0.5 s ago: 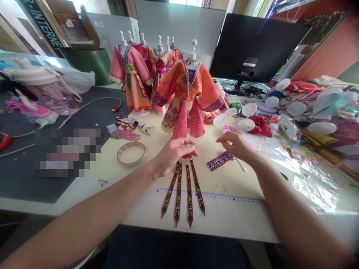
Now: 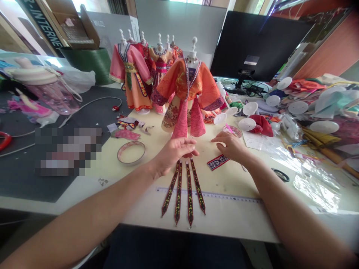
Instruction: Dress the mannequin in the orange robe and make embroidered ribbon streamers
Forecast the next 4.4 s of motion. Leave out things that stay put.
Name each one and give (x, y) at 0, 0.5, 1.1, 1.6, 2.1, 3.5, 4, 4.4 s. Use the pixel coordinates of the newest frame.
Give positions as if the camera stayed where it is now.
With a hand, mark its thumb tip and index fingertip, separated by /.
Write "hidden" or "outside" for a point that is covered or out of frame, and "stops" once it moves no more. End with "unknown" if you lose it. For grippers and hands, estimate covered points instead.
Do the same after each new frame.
right hand: (220, 144)/(210, 143) (217, 142)/(211, 143) (208, 148)/(203, 146) (209, 149)/(202, 147) (208, 144)/(202, 140) (240, 126)/(238, 127) (242, 133)/(239, 134) (241, 134)/(239, 134)

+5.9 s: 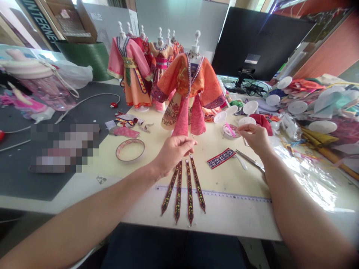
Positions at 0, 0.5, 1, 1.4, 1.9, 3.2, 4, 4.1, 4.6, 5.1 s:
dark embroidered ribbon streamer: (198, 186) (198, 186) (198, 186) (197, 182) (198, 167) (195, 166) (195, 166) stops
left hand: (196, 142)/(198, 145) (195, 142)/(198, 145) (194, 138)/(188, 145) (194, 138)/(190, 146) (197, 141)/(193, 153) (203, 150)/(204, 153) (201, 150)/(201, 151) (200, 150)/(201, 152) (197, 151)/(198, 155) (195, 154)/(196, 156)
right hand: (240, 132)/(238, 131) (238, 130)/(239, 132) (198, 160)/(200, 160) (197, 160)/(199, 165) (202, 149)/(200, 154) (202, 145)/(203, 149) (204, 149)/(204, 153) (204, 149)/(203, 153) (204, 150)/(200, 152) (203, 152)/(203, 157)

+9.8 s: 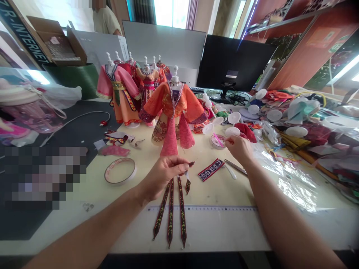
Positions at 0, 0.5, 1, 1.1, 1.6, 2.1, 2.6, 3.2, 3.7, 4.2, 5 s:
dark embroidered ribbon streamer: (188, 179) (180, 170) (181, 170) (181, 171) (189, 182) (196, 203) (192, 208) stops
left hand: (190, 166)/(190, 166) (186, 160)/(188, 156) (183, 157)/(185, 155) (182, 157)/(184, 154) (189, 165)/(187, 155) (190, 178)/(196, 163) (189, 174)/(191, 158) (178, 171)/(179, 174) (172, 177)/(176, 179) (174, 181)/(177, 184) (180, 181)/(182, 182)
right hand: (229, 142)/(226, 143) (212, 148)/(210, 150) (192, 177)/(183, 175) (192, 178)/(184, 176) (200, 193)/(192, 192) (201, 206)/(196, 207) (203, 207)/(198, 210) (189, 181)/(186, 181) (189, 184)/(185, 185) (187, 181)/(180, 179) (218, 144)/(216, 146)

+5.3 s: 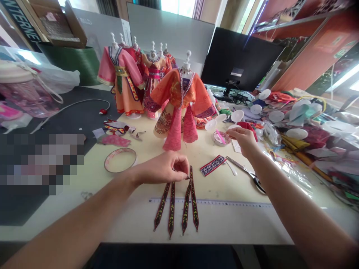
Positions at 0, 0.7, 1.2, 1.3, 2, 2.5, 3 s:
left hand: (186, 177)/(187, 177) (187, 178)/(188, 178) (187, 179)/(188, 179) (187, 179)/(187, 179) (187, 180)/(189, 179) (186, 178)/(188, 177) (188, 169)/(192, 165)
right hand: (228, 131)/(228, 133) (227, 133)/(227, 134) (225, 132)/(229, 132) (225, 132)/(230, 130) (226, 135)/(230, 130) (213, 146)/(214, 147) (190, 172)/(195, 161)

